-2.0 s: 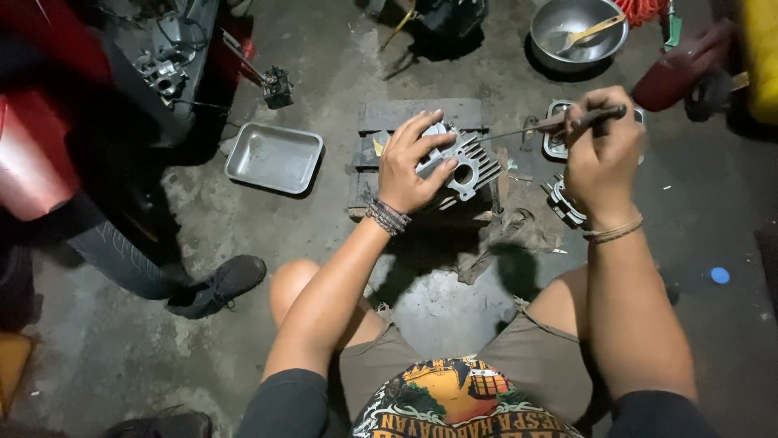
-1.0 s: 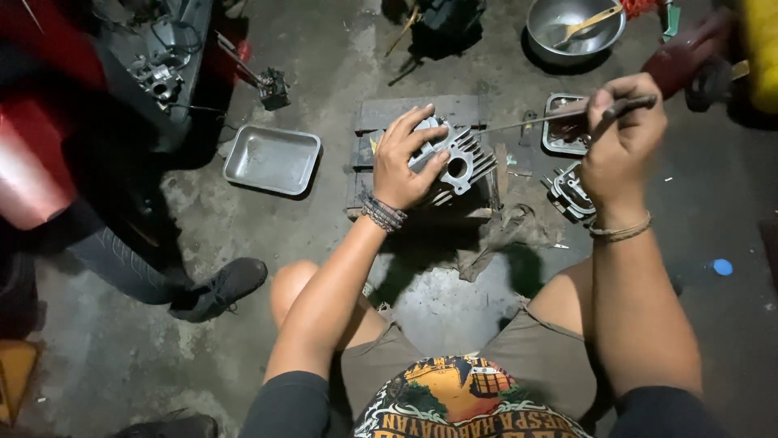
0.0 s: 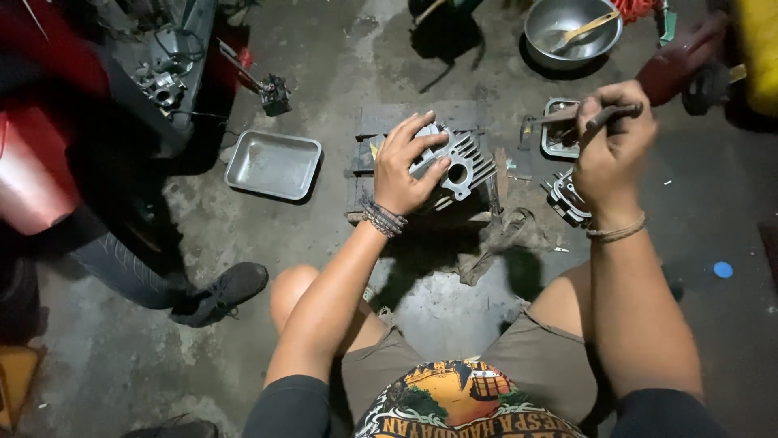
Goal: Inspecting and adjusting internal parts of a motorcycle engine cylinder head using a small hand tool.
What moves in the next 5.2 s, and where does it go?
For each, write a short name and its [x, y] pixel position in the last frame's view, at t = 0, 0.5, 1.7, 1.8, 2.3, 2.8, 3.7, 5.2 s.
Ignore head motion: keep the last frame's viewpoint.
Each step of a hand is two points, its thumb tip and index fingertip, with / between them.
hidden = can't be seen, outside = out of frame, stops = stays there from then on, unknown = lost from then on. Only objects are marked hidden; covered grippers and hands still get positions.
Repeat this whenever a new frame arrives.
long thin metal hand tool with T-handle: [579, 114] [533, 133] [558, 123] [564, 116] [568, 121] [434, 143] [562, 134] [580, 124]
finned silver cylinder head: [451, 164] [451, 169] [449, 165] [449, 165] [449, 166] [426, 164] [447, 165] [447, 163]
left hand: [448, 160]/[445, 139] [454, 166]/[450, 142] [451, 161]/[448, 138] [450, 162]/[447, 139] [453, 162]/[448, 139] [452, 167]/[441, 146] [443, 159]/[436, 127] [443, 161]/[437, 126]
right hand: [588, 103]/[591, 103] [524, 126]/[532, 127] [561, 106]/[557, 120] [575, 97]/[571, 108] [577, 103]/[569, 112] [432, 136]/[424, 138] [572, 123]/[570, 109] [597, 103]/[593, 97]

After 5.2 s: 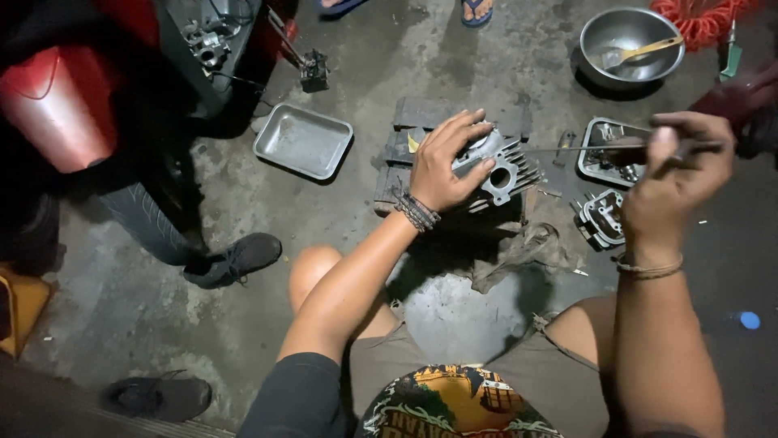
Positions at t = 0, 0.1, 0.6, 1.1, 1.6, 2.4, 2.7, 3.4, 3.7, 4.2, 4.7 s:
long thin metal hand tool with T-handle: [644, 147] [617, 145] [651, 141] [601, 147] [624, 151] [625, 161] [607, 160] [574, 159] [588, 171] [621, 170] [601, 163]
left hand: [489, 163]/[490, 127] [490, 162]/[490, 127] [492, 165]/[491, 129] [497, 164]/[493, 128] [498, 165]/[496, 128] [497, 168]/[493, 132] [501, 174]/[496, 137] [503, 178]/[501, 137] [497, 172]/[497, 135] [490, 164]/[489, 132] [497, 170]/[492, 133]
right hand: [667, 128]/[664, 121] [632, 134]/[636, 120] [673, 124]/[673, 118] [613, 130]/[604, 131] [648, 132]/[637, 130] [644, 145]/[632, 140] [609, 144]/[601, 137] [582, 147]/[571, 145] [594, 161]/[593, 150] [626, 158]/[626, 144] [615, 144]/[602, 141]

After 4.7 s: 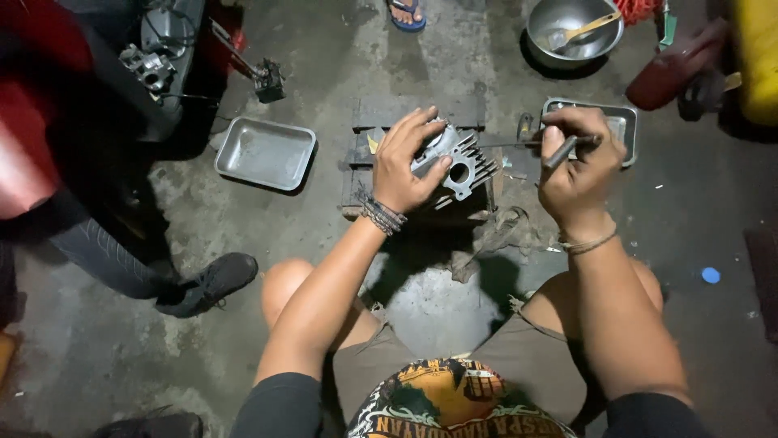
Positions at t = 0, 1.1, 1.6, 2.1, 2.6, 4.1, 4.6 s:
long thin metal hand tool with T-handle: [550, 142] [552, 140] [581, 137] [562, 137] [590, 135] [557, 143] [568, 146]
right hand: [559, 122]/[547, 120] [559, 122]/[545, 119] [587, 120]/[590, 107] [562, 125]/[565, 110] [597, 118]/[601, 105] [564, 124]/[550, 115] [565, 130]/[561, 112]

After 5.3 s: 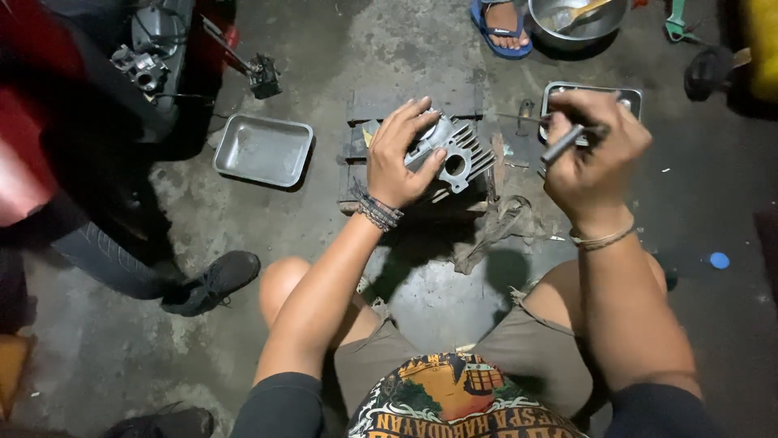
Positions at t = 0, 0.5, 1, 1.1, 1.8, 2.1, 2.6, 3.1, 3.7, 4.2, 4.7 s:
long thin metal hand tool with T-handle: [559, 125] [560, 126] [561, 131] [578, 133] [572, 133] [578, 134] [551, 136] [583, 133] [577, 131] [581, 129] [558, 129]
right hand: [559, 116]/[557, 97] [563, 108]/[559, 99] [557, 116]/[555, 98] [572, 121]/[571, 100] [564, 118]/[559, 102] [577, 119]/[579, 102] [548, 123]/[542, 109] [577, 117]/[576, 100] [574, 113]/[568, 95] [584, 115]/[581, 102] [558, 108]/[560, 93]

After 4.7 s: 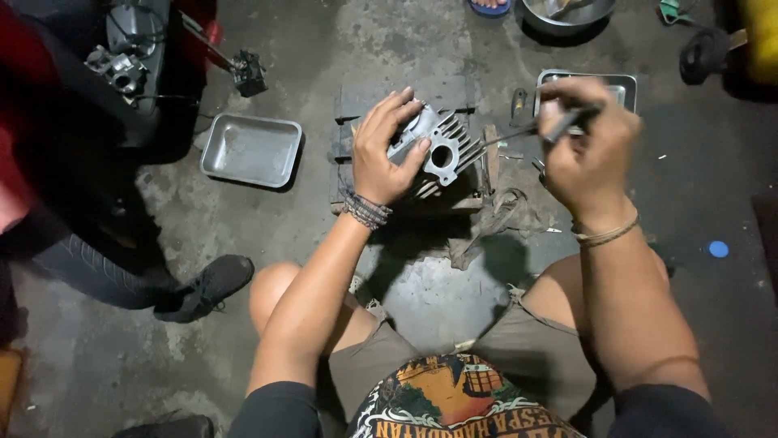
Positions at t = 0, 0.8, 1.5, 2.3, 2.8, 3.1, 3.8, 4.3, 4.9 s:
long thin metal hand tool with T-handle: [550, 124] [540, 125] [538, 128] [554, 116] [568, 102] [600, 108] [574, 101] [565, 112] [570, 112]
right hand: [550, 102]/[551, 87] [539, 112]/[536, 99] [541, 110]/[524, 106] [554, 103]/[548, 90] [578, 92]/[576, 81] [606, 97]/[605, 83] [577, 89]/[576, 77] [562, 102]/[561, 90] [575, 101]/[569, 88]

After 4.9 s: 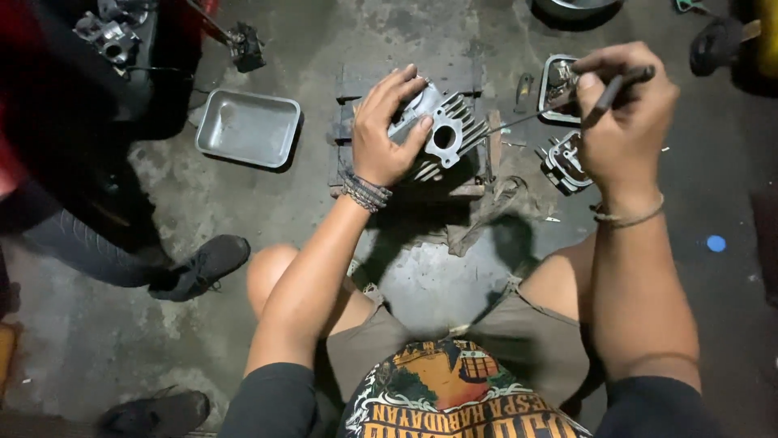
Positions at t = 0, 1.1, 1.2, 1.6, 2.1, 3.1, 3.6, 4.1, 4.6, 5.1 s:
long thin metal hand tool with T-handle: [583, 94] [589, 84] [592, 80] [572, 90] [602, 84] [573, 91] [570, 124] [559, 129] [572, 115] [548, 117]
right hand: [590, 82]/[584, 69] [596, 70]/[589, 57] [599, 64]/[591, 53] [568, 80]/[568, 67] [608, 66]/[603, 53] [575, 76]/[572, 63] [563, 100]/[556, 78] [554, 102]/[547, 86] [571, 90]/[557, 81] [555, 93]/[539, 88]

